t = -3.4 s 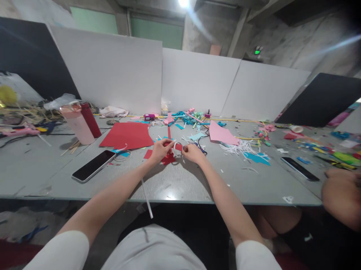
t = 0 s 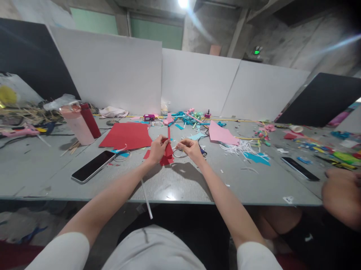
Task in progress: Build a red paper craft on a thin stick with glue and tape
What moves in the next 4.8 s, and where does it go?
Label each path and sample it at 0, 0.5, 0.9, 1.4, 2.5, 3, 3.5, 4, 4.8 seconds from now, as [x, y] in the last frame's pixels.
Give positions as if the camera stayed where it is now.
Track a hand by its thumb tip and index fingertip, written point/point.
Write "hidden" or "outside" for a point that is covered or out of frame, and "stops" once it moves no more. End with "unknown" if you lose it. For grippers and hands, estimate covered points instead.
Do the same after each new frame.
left hand: [168, 140]/[168, 141] [166, 138]/[166, 139] [172, 143]/[173, 142] [175, 143]/[172, 143] [175, 143]/[176, 146] [175, 143]/[176, 147] [175, 144]/[177, 146] [176, 144]/[177, 146] [169, 138]/[169, 141]

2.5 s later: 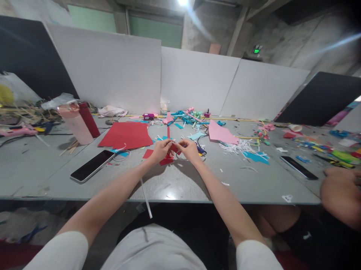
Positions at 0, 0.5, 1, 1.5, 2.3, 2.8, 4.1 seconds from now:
left hand: [174, 142]/[175, 145] [174, 143]/[175, 146] [175, 143]/[176, 145] [175, 143]/[176, 146] [168, 138]/[169, 141] stops

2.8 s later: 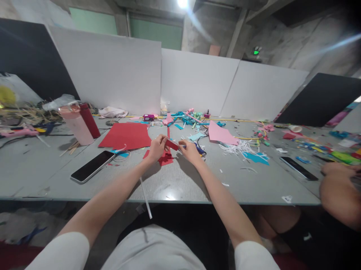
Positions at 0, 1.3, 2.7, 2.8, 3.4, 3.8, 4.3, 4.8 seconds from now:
left hand: [168, 137]/[169, 140] [168, 137]/[169, 140] [167, 148]/[173, 147] [169, 148]/[174, 148] [173, 147]/[174, 148] stops

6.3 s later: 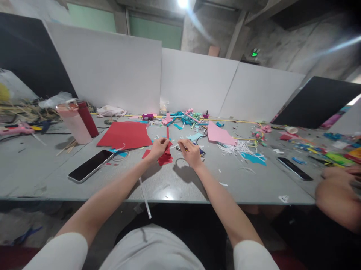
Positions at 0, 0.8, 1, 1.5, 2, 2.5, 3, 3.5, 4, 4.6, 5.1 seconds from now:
thin white tape roll: [183, 162] [184, 154] [184, 155] [183, 155] [182, 163] [170, 185] stops
small red paper strip: [168, 147] [166, 144] [165, 145] [166, 145] [168, 146] [171, 148] [175, 147] [176, 147] [175, 151] [175, 149] [175, 147]
left hand: [170, 140]/[170, 145] [165, 139]/[165, 143] [165, 139]/[165, 143] [166, 139]/[166, 143] [170, 141]/[168, 138] [173, 143]/[172, 141] [174, 145]/[173, 150] [171, 142]/[172, 146] [173, 148]/[175, 151] [173, 146]/[174, 149] [172, 143]/[171, 146]
right hand: [180, 145]/[177, 143] [179, 144]/[178, 132] [179, 145]/[178, 132] [176, 148]/[176, 136] [175, 147]/[171, 145] [175, 145]/[175, 148] [181, 142]/[181, 142] [182, 143]/[180, 145] [176, 149]/[175, 152] [179, 147]/[177, 149] [179, 145]/[179, 149]

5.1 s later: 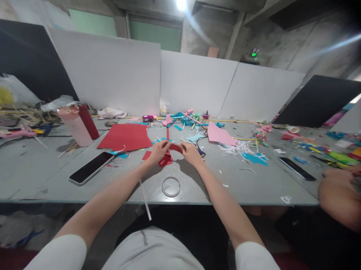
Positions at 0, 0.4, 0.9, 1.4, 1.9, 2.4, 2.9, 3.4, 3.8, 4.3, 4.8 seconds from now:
small red paper strip: [175, 148] [175, 148] [175, 146] [174, 147] [175, 150] [175, 151] [175, 152] [176, 153] stops
right hand: [179, 146]/[179, 150] [178, 146]/[177, 150] [181, 143]/[180, 149] [179, 145]/[178, 148] [177, 147]/[174, 147] [175, 148]/[172, 146] [175, 148]/[173, 147] stops

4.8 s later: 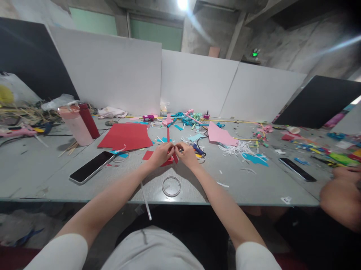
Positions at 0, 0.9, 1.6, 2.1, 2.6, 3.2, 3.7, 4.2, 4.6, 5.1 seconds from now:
left hand: [174, 149]/[174, 150] [173, 147]/[174, 147] [172, 145]/[173, 146] [173, 145]/[174, 146] [173, 146]/[174, 147] [173, 146]/[174, 147] [172, 144]/[173, 146] [171, 143]/[171, 143] stops

